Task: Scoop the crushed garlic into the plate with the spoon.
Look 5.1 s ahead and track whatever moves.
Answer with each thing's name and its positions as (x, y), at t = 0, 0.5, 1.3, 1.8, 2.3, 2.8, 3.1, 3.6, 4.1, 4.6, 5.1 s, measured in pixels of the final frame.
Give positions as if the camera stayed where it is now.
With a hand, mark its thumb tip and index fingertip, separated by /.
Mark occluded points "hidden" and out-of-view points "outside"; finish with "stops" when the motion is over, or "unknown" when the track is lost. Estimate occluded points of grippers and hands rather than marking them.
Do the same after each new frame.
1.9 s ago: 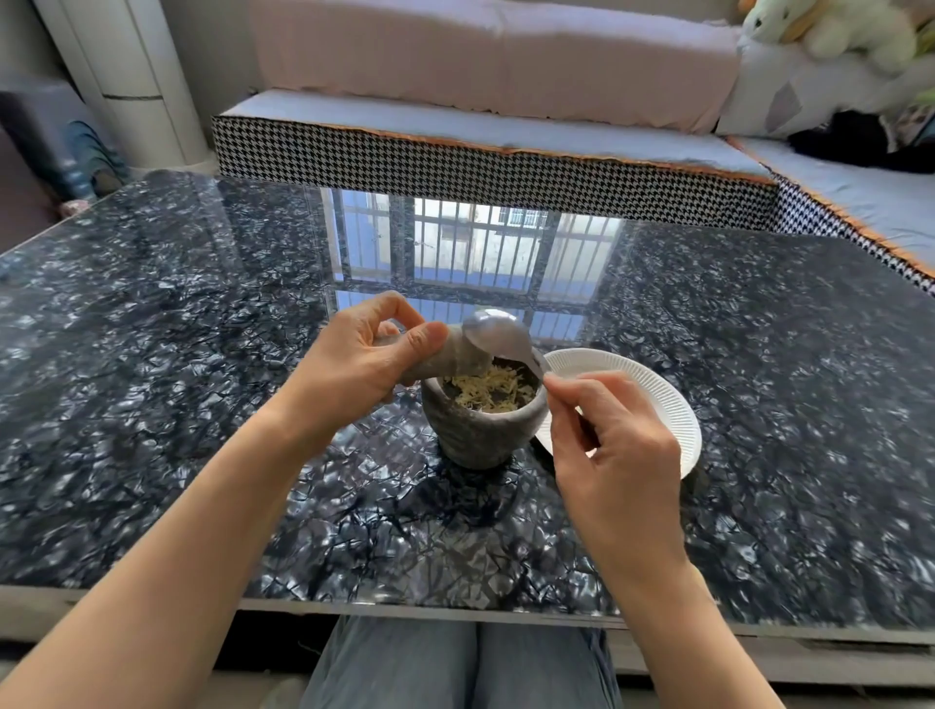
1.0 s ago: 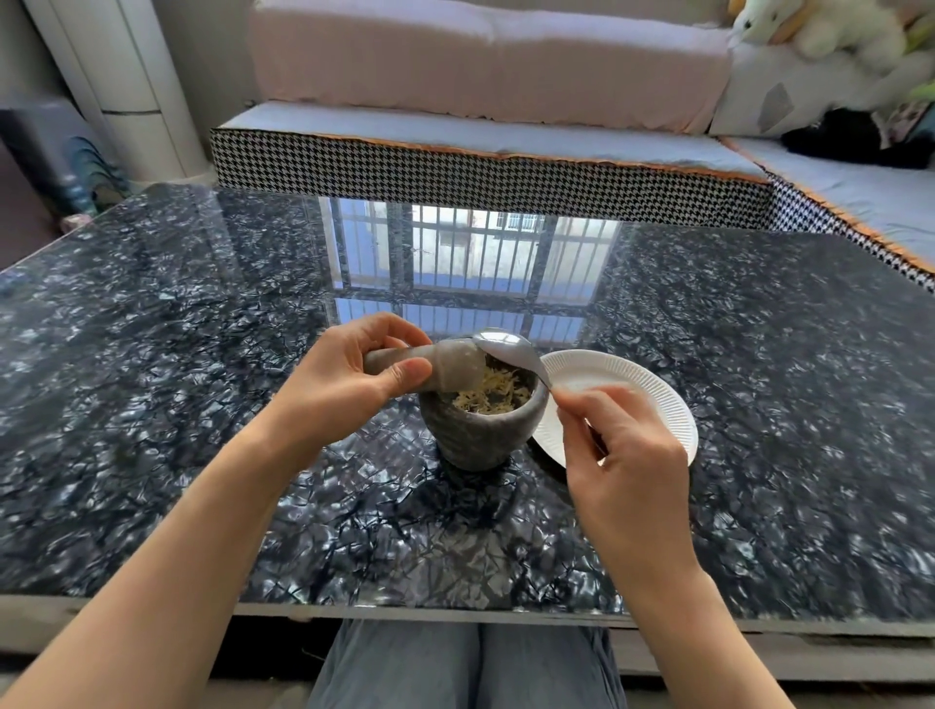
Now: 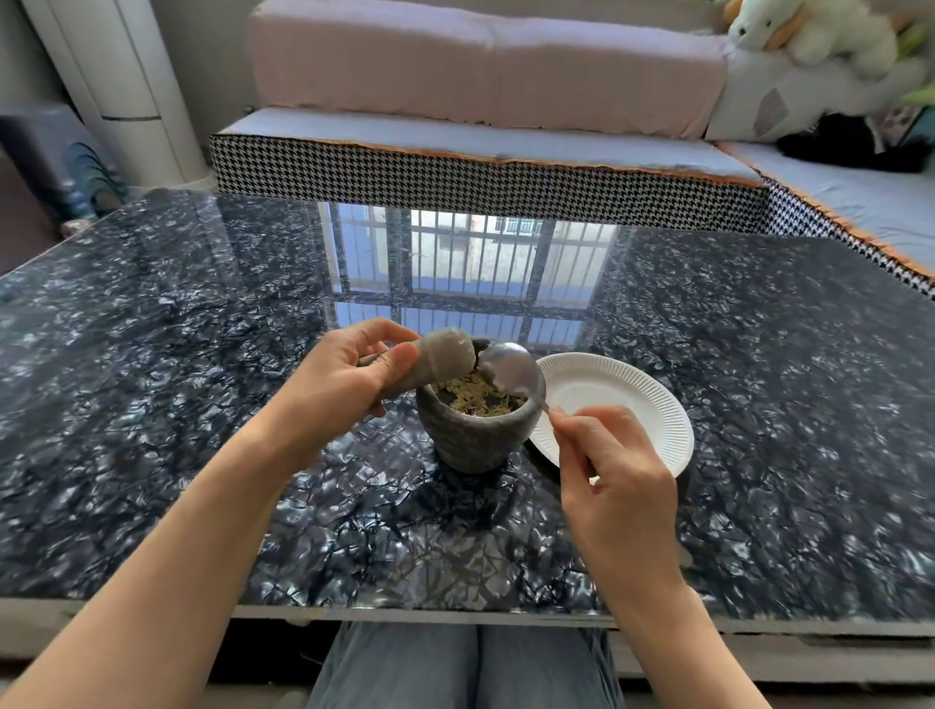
stone pestle: (421, 364) (416, 366) (414, 363) (408, 369) (408, 370) (406, 364) (407, 373) (409, 357) (400, 352) (347, 351) (347, 385)
metal spoon: (529, 384) (523, 365) (521, 369) (523, 376) (520, 384) (527, 354) (527, 372) (524, 357) (514, 349) (501, 376) (503, 383)
left hand: (417, 351)/(431, 352) (413, 341)/(423, 357) (424, 351)/(409, 356) (402, 334)/(399, 356) (390, 339)/(401, 367) (395, 373)/(402, 346) (402, 401)/(399, 349) (414, 399)/(405, 343) (403, 393)/(394, 336) (351, 352)/(321, 347) (357, 384)/(326, 391)
right hand: (555, 432)/(548, 408) (545, 410)/(540, 390) (543, 419)/(538, 396) (545, 424)/(541, 402) (542, 428)/(538, 404) (551, 404)/(550, 382) (545, 421)/(542, 400) (554, 402)/(547, 382) (543, 396)/(538, 375) (529, 416)/(522, 399) (533, 420)/(521, 405)

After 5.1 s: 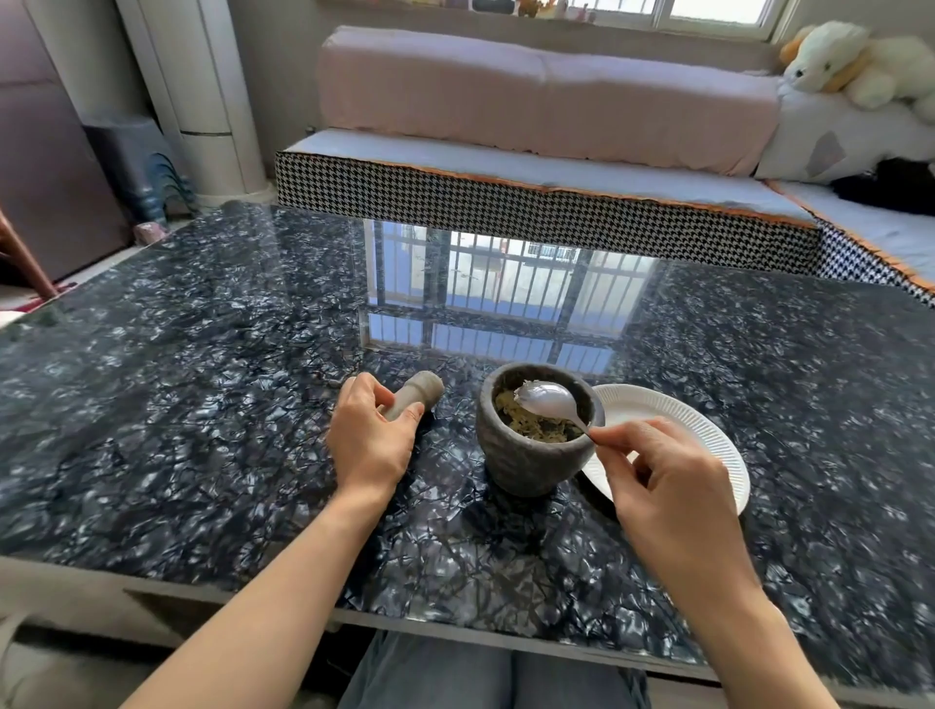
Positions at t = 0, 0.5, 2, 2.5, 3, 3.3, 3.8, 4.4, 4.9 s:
stone pestle: (409, 399) (412, 403) (452, 400) stops
metal spoon: (565, 411) (569, 411) (703, 394) (718, 380) (719, 427) (730, 386) (747, 436) (712, 389) (721, 413)
dark gray stone mortar: (535, 433) (535, 433) (649, 375) (688, 378) (677, 382) (683, 380) (665, 378) (659, 367) (659, 369)
left hand: (416, 399)/(388, 403) (423, 409)/(398, 379) (649, 445)/(661, 302) (687, 447)/(693, 309) (668, 440)/(700, 323) (676, 430)/(719, 327) (643, 428)/(706, 334) (636, 416)/(692, 318) (636, 417)/(695, 325)
right hand: (594, 450)/(583, 434) (595, 439)/(583, 428) (741, 412)/(719, 408) (745, 402)/(728, 397) (751, 475)/(742, 457) (760, 421)/(743, 408) (787, 488)/(776, 473) (747, 417)/(722, 398) (753, 428)/(729, 422)

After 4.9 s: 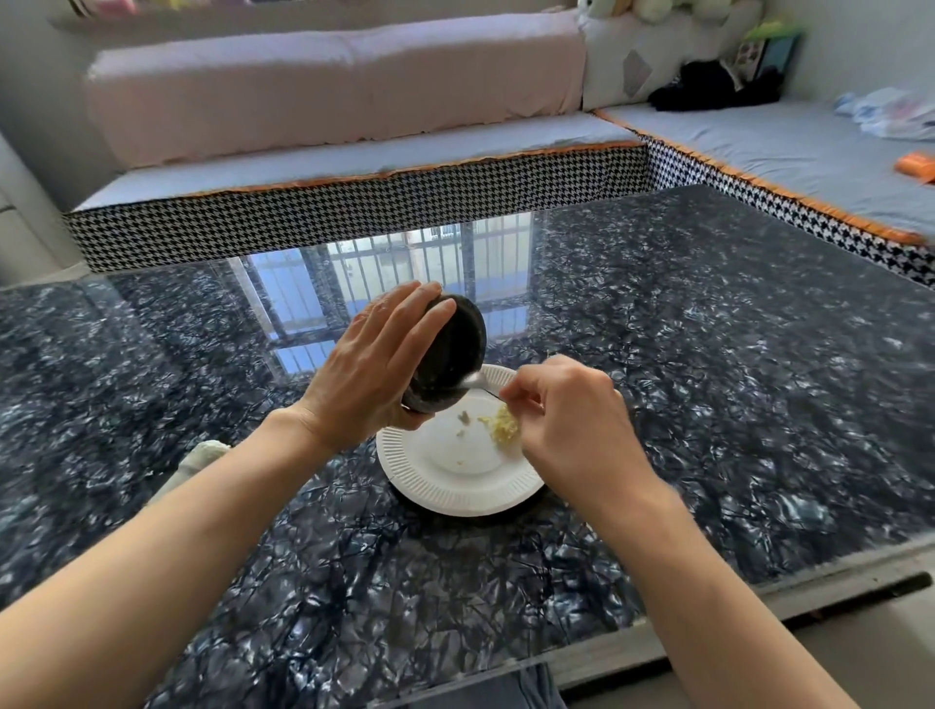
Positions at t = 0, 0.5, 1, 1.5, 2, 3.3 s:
metal spoon: (486, 386) (496, 398) (468, 389) (471, 364) (446, 404) (484, 430)
dark gray stone mortar: (437, 354) (426, 350) (417, 351) (410, 358) (418, 355) (321, 377)
left hand: (438, 408)/(444, 299) (439, 403)/(438, 294) (425, 408)/(425, 297) (432, 411)/(403, 298) (429, 409)/(417, 298) (373, 429)/(264, 320)
right hand: (518, 392)/(497, 392) (526, 399)/(504, 399) (497, 400)/(481, 388) (503, 378)/(485, 375) (476, 424)/(461, 422) (470, 467)/(496, 427)

